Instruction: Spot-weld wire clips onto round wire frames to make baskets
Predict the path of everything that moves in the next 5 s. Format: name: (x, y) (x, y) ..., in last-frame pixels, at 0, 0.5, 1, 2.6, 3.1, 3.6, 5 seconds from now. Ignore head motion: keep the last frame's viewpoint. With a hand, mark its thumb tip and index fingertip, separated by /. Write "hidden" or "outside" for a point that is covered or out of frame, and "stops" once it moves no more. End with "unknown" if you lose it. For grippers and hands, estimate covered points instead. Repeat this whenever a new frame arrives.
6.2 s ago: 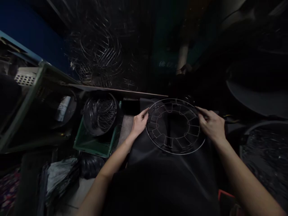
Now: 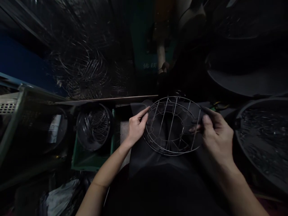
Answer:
round wire basket frame: (173, 128) (171, 129) (167, 128) (154, 114) (171, 117) (170, 118) (171, 88)
round wire grid with parallel bars: (175, 124) (172, 128) (168, 126) hidden hidden hidden hidden
left hand: (149, 114)/(150, 107) (151, 115)/(154, 109) (149, 116)/(149, 109) (150, 116)/(148, 99) (159, 121)/(163, 99) (154, 119)/(164, 104) (154, 98)/(162, 84)

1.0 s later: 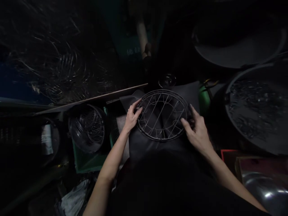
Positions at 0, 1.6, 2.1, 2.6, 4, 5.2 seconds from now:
round wire basket frame: (162, 116) (147, 106) (163, 105) (163, 106) (159, 76) (163, 98)
left hand: (142, 109)/(141, 101) (144, 108)/(138, 91) (153, 111)/(152, 88) (148, 111)/(155, 93) (143, 89)/(149, 73) (155, 105)/(153, 86)

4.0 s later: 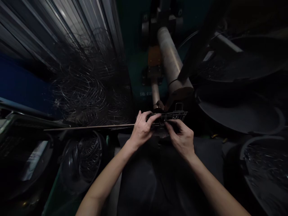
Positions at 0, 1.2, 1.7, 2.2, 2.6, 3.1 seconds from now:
round wire basket frame: (167, 119) (170, 140) (155, 140) (166, 131) (167, 126) (168, 120)
small wire clip: hidden hidden hidden (175, 136) (164, 128) (165, 123)
left hand: (151, 126)/(159, 114) (160, 146)/(161, 125) (145, 144)/(140, 126) (157, 135)/(159, 122) (156, 133)/(159, 122) (158, 129)/(161, 117)

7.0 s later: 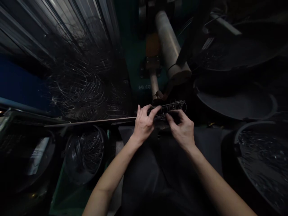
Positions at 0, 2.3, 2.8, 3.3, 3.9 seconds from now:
small wire clip: hidden hidden hidden (195, 130) (166, 114)
left hand: (151, 117)/(159, 106) (153, 126)/(143, 107) (154, 123)/(144, 106) (153, 122)/(156, 108) (150, 122)/(158, 110)

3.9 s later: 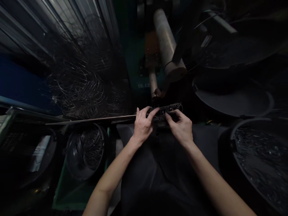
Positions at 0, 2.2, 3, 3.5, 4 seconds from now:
round wire basket frame: (164, 112) (165, 124) (166, 112) (164, 111) (166, 108)
left hand: (149, 119)/(157, 108) (157, 133)/(157, 118) (151, 120)/(154, 105) (150, 118)/(155, 105) (151, 116)/(154, 102)

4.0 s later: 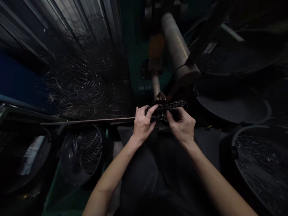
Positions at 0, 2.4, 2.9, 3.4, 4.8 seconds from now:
round wire basket frame: (167, 111) (166, 124) (153, 116) (166, 118) (167, 108)
left hand: (151, 119)/(156, 105) (149, 132)/(147, 112) (145, 123)/(144, 105) (154, 124)/(162, 110) (154, 116)/(160, 104)

